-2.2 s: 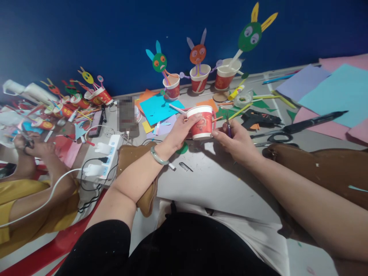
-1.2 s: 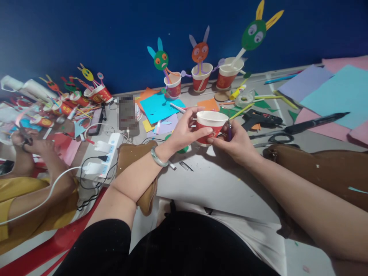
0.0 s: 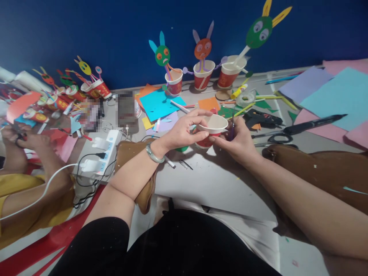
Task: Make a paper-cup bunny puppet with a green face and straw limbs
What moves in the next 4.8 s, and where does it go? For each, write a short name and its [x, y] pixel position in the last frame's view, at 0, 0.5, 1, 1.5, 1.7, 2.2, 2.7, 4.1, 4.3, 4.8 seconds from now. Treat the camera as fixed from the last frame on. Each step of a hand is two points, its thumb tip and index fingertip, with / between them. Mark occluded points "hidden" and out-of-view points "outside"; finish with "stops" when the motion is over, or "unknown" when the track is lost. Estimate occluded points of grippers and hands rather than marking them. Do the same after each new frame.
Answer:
red paper cup: [211, 130] [211, 130] [210, 130] [204, 125] [203, 124] [203, 124] [203, 125] [200, 127] stops
small purple thread snips: [232, 130] [233, 130] [232, 130] [226, 124] [218, 131] [211, 130] [211, 130] [207, 133] stops
left hand: [208, 134]/[206, 133] [212, 131]/[206, 131] [211, 131]/[205, 132] [205, 122]/[200, 126] [204, 120]/[199, 124] [203, 122]/[199, 125] [204, 124]/[199, 126] [197, 122]/[194, 125] stops
right hand: [202, 138]/[227, 128] [204, 138]/[228, 128] [204, 135]/[226, 129] [221, 124]/[224, 136] [209, 131]/[216, 141] [207, 133]/[214, 143] [207, 132]/[215, 143] [204, 137]/[215, 143] stops

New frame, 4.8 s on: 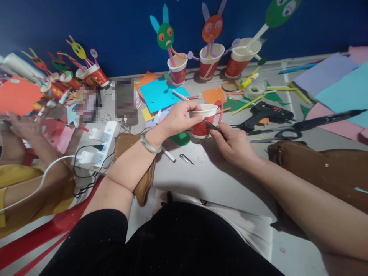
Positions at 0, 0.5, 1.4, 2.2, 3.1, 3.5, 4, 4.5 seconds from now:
red paper cup: [203, 121] [202, 122] [202, 122] [204, 121] [207, 117] [208, 116] [208, 115] [207, 109]

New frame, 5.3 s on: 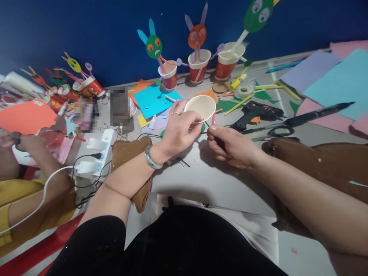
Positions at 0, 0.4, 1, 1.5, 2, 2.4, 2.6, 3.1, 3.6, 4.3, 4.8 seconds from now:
small purple thread snips: [215, 136] [212, 127] [211, 125] [212, 126] [211, 125] [219, 137] [215, 127] [216, 136] [209, 126] stops
left hand: [199, 122]/[198, 124] [204, 122]/[199, 125] [201, 121]/[198, 126] [203, 122]/[198, 127] [202, 122]/[199, 125] [202, 122]/[199, 125] [203, 122]/[199, 126] [202, 123]/[199, 126] [201, 116]/[193, 121] [204, 116]/[194, 121] [203, 121]/[196, 125]
right hand: [204, 124]/[211, 139] [207, 129]/[210, 134] [204, 128]/[215, 139] [207, 128]/[215, 137] [205, 127]/[215, 138] [207, 124]/[215, 137] [211, 128]/[217, 136] [206, 124]/[217, 138] stops

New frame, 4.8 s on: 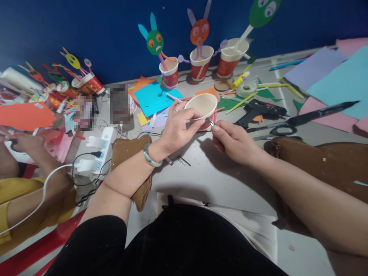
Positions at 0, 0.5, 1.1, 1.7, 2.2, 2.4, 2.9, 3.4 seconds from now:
red paper cup: [202, 110] [204, 110] [199, 110] [207, 126] [212, 119] [213, 119] [212, 116] [213, 116]
small purple thread snips: [212, 123] [211, 127] [223, 121] [228, 123] [233, 124] [234, 124] [237, 123] [241, 122]
left hand: [205, 119]/[198, 124] [204, 123]/[200, 126] [201, 111]/[193, 115] [208, 116]/[203, 121] [211, 126]/[204, 100] [213, 130]/[208, 102] [216, 132]/[205, 101] [214, 132]/[208, 107]
right hand: [207, 125]/[217, 141] [206, 129]/[218, 138] [210, 124]/[224, 132] unknown

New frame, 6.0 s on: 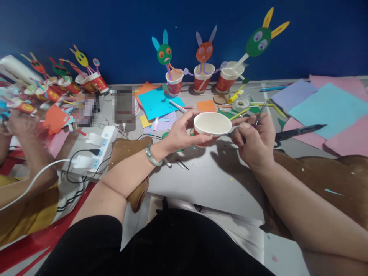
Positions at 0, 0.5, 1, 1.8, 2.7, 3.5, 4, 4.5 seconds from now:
red paper cup: [212, 127] [211, 127] [215, 135] [213, 132] [212, 134] [190, 152] [200, 169] [206, 158]
small purple thread snips: [256, 123] hidden hidden [241, 133] [240, 136] [256, 135] [240, 159] hidden
left hand: [213, 140]/[205, 116] [212, 140]/[205, 115] [210, 153]/[213, 122] [213, 149]/[209, 120] [211, 151]/[207, 124] [177, 135]/[201, 140] [193, 168]/[211, 159] [208, 146]/[214, 146]

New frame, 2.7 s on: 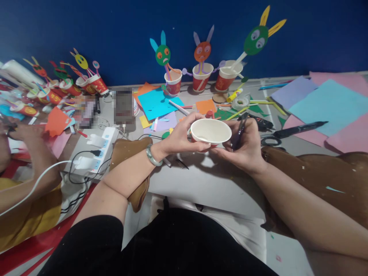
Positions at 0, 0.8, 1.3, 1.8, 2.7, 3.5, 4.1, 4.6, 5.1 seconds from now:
red paper cup: [210, 133] [189, 151] [200, 168] [205, 157] [208, 128] [209, 134] [208, 137] [208, 137] [208, 131]
small purple thread snips: [239, 134] [254, 133] [239, 157] hidden hidden [245, 138] [242, 137] [240, 139] [251, 139]
left hand: [210, 150]/[206, 123] [176, 135]/[200, 140] [192, 167]/[210, 158] [206, 145]/[213, 145] [209, 149]/[211, 116] [212, 144]/[210, 121] [211, 148]/[213, 126] [212, 148]/[211, 127] [210, 144]/[205, 118]
right hand: [207, 152]/[232, 134] [216, 148]/[250, 134] [211, 171]/[235, 159] unknown

